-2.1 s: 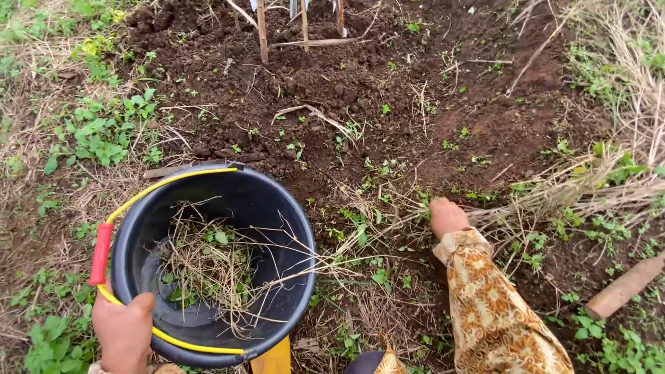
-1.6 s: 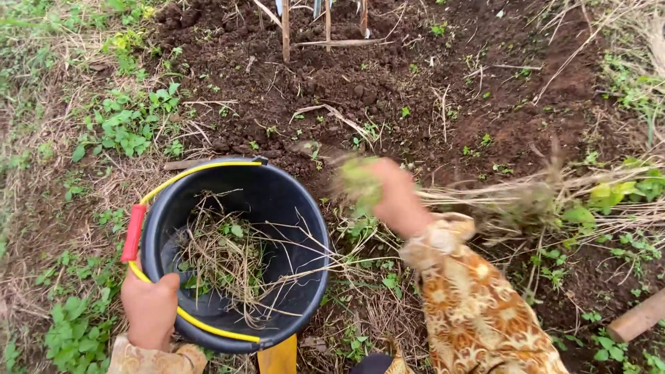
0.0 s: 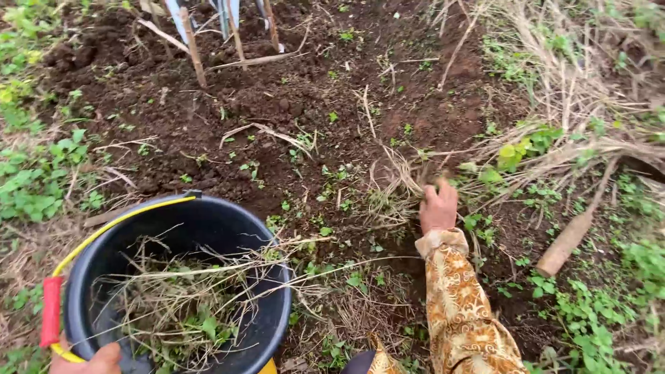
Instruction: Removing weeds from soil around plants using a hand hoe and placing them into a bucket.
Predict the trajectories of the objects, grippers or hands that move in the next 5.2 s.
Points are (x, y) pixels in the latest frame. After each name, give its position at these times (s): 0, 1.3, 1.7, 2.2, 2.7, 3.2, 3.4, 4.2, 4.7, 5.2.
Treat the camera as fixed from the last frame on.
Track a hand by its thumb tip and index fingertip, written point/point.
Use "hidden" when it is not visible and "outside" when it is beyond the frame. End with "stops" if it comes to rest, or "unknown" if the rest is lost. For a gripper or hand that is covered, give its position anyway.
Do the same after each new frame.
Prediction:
black bucket with yellow handle: (177, 291) (171, 285) (172, 302) (149, 328) outside outside outside outside outside outside
bunch of dry grass: (403, 187) (420, 166) (323, 197) (306, 165) (281, 217) (239, 212) (197, 170) hidden hidden hidden
small green weed with dry stalk: hidden hidden hidden hidden (155, 236) (155, 236) (155, 236) (155, 236) (149, 239) outside
left hand: (107, 347)/(83, 322) (88, 335)/(70, 312) (97, 355)/(81, 331) outside outside outside outside outside outside outside
right hand: (424, 197)/(428, 187) (416, 193)/(435, 160) (354, 200)/(338, 194) (331, 185)/(321, 176) (305, 209)/(289, 202) (262, 223)/(248, 213) (189, 207)/(188, 197) (149, 221)/(141, 221) (152, 231)/(141, 239) (89, 252)/(52, 238)

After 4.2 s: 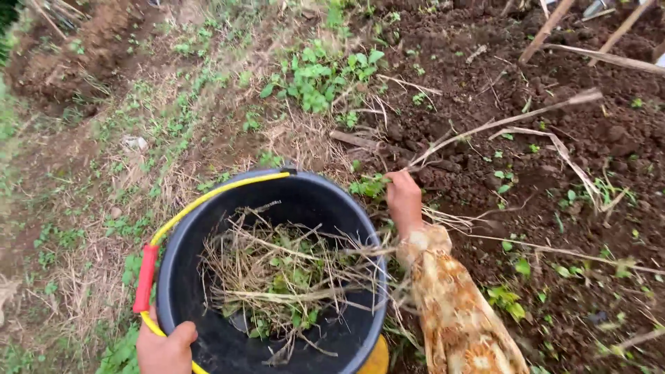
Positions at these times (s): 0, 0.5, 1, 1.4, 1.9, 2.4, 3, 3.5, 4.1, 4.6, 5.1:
black bucket with yellow handle: (272, 278) (272, 282) (266, 295) (262, 296) (266, 291) (265, 295) (267, 297) (268, 290) (275, 297) (270, 291) (271, 301)
small green weed with dry stalk: (370, 186) (367, 185) (258, 305) hidden hidden hidden hidden hidden hidden hidden hidden
small green weed sprig: hidden hidden hidden hidden hidden (396, 221) (257, 335) hidden hidden hidden hidden
left hand: (185, 333)/(176, 305) (185, 338)/(179, 311) (183, 346)/(177, 318) (180, 348)/(174, 316) (189, 343)/(175, 301) (189, 342)/(182, 306) (193, 341)/(183, 307) (192, 338)/(181, 302) (206, 341)/(191, 298) (206, 314)/(187, 290) (210, 312)/(201, 303)
right hand: (388, 182)/(383, 178) (381, 189)/(369, 189) (368, 219)/(353, 187) (409, 271)/(397, 261) (390, 216)/(394, 201) (408, 222)/(405, 223) (412, 201)/(416, 191) (437, 205)/(433, 205) (315, 310)/(327, 227) outside outside

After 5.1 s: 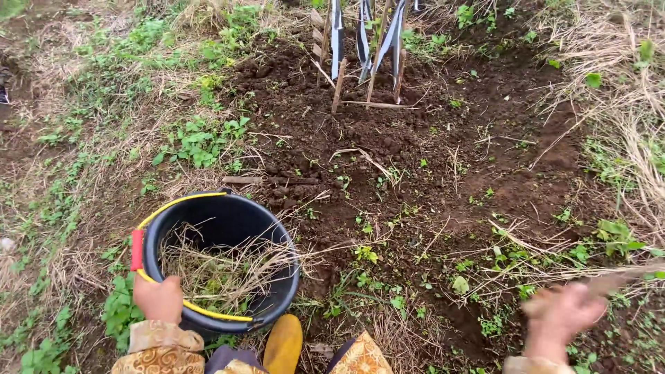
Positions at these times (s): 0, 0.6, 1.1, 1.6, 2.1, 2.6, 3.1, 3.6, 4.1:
black bucket with yellow handle: (220, 263) (224, 255) (223, 251) (225, 253) (223, 247) (218, 251) (221, 250) (215, 253) (217, 259)
hand hoe with wooden handle: (601, 286) (383, 213) (412, 194) (423, 171) (396, 207) (392, 201) (390, 214) (374, 206) (356, 188)
left hand: (172, 282)/(163, 276) (177, 268)/(163, 260) (169, 278)/(158, 266) (175, 283)/(156, 261) (173, 269)/(161, 256) (175, 267)/(153, 239) (171, 272)/(163, 267) (166, 273)/(153, 261) (164, 280)/(145, 252)
right hand: (577, 285)/(595, 287) (378, 218)/(382, 206) (415, 191)/(401, 199) (429, 168)/(406, 181) (400, 203)/(378, 215) (397, 192)/(380, 206) (382, 225)/(376, 230) (369, 216)/(363, 227) (354, 204)/(356, 211)

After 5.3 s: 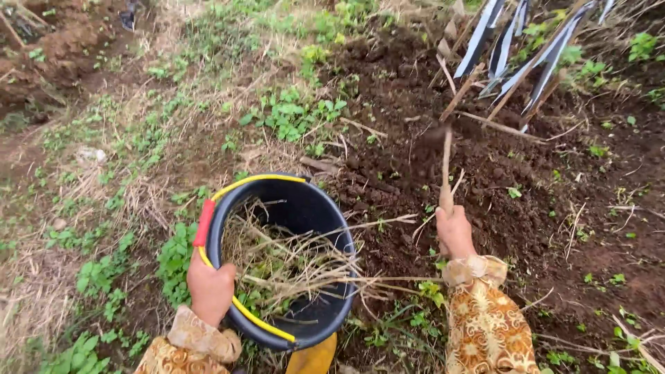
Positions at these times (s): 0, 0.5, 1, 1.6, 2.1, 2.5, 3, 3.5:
black bucket with yellow handle: (279, 263) (243, 264) (251, 246) (201, 287) (222, 231) (215, 193) (207, 197) (214, 207)
hand hoe with wooden handle: (446, 189) (487, 200) (482, 168) (507, 161) (401, 69) (324, 32) (333, 131) (354, 162)
clump of broad-leaved green weeds: (291, 112) (291, 112) (291, 112) (291, 112) (291, 112) (291, 112) (326, 132) (350, 148)
left hand: (225, 270)/(216, 228) (172, 300)/(166, 286) (184, 281)/(177, 275) (124, 314)/(114, 312) (159, 277)/(148, 278) (161, 232)/(152, 225) (151, 226)/(138, 211) (148, 235)/(142, 226)
right hand: (439, 210)/(444, 216) (469, 234)/(477, 238) (445, 228)/(452, 226) (479, 236)/(481, 244) (401, 156)/(403, 151) (332, 84)/(344, 60) (351, 174)/(352, 153) (372, 199)/(370, 173)

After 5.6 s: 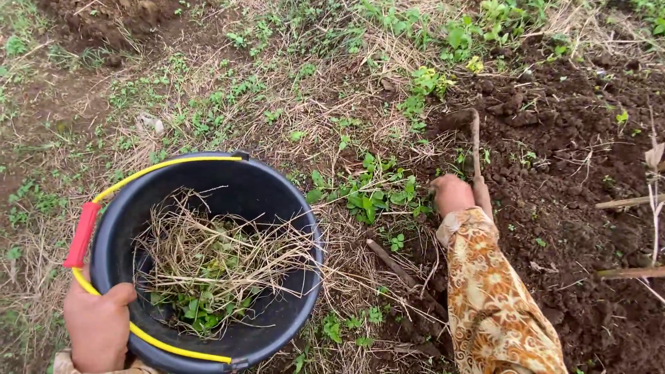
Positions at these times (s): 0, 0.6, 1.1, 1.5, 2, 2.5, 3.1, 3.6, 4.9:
clump of broad-leaved green weeds: (372, 191) (387, 189) (359, 194) (383, 168) (307, 192) (227, 271) (228, 268) (212, 282) (207, 293)
leafy green weed sprig: hidden hidden hidden hidden hidden (343, 176) (401, 167) (277, 207) (243, 260)
left hand: (124, 294)/(117, 273) (125, 299)/(118, 276) (128, 303)/(124, 279) (126, 305)/(121, 274) (144, 292)/(133, 267) (127, 299)/(120, 265) (123, 299)/(118, 269) (134, 296)/(127, 268) (134, 294)/(122, 270)
right hand: (466, 179)/(436, 181) (417, 177)/(411, 175) (379, 194)/(371, 192) (408, 170)/(398, 162) (318, 205)/(304, 169) (376, 193)/(367, 175) (394, 183)/(396, 171) (330, 186)/(323, 144) (375, 212)/(372, 207)

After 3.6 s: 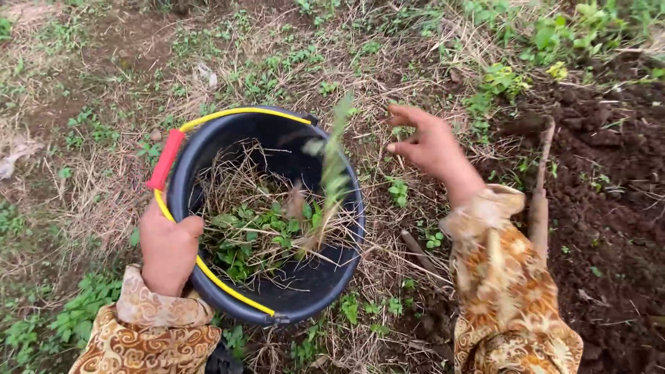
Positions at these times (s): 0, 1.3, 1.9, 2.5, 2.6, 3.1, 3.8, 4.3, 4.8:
black bucket with yellow handle: (265, 215) (264, 216) (267, 207) (262, 211) (260, 206) (275, 208) (275, 232) (283, 216) (274, 220)
hand hoe with wooden handle: (539, 193) (539, 193) (539, 193) (539, 193) (533, 165) (536, 220) (541, 270) (600, 227) (588, 233)
clump of broad-leaved green weeds: (266, 231) (260, 240) (265, 228) (263, 226) (266, 223) (272, 222) (270, 248) (283, 237) (274, 236)
leafy green weed sprig: (332, 171) (293, 217) (300, 208) (296, 211) (300, 207) (302, 208) (298, 238) (314, 219) (305, 219)
left hand: (198, 229)/(194, 202) (198, 227)/(190, 203) (197, 218)/(194, 198) (196, 216)/(189, 196) (194, 215)/(187, 186) (210, 206)/(205, 189) (216, 214)/(210, 204) (218, 215)/(215, 194) (205, 223)/(203, 198)
right hand: (391, 158)/(391, 116) (413, 199)/(411, 194) (406, 223)/(430, 232) (453, 161)/(466, 136) (499, 179)/(520, 169) (526, 246)/(539, 220) (530, 310)/(540, 263) (575, 262)/(605, 236) (498, 185)/(496, 182)

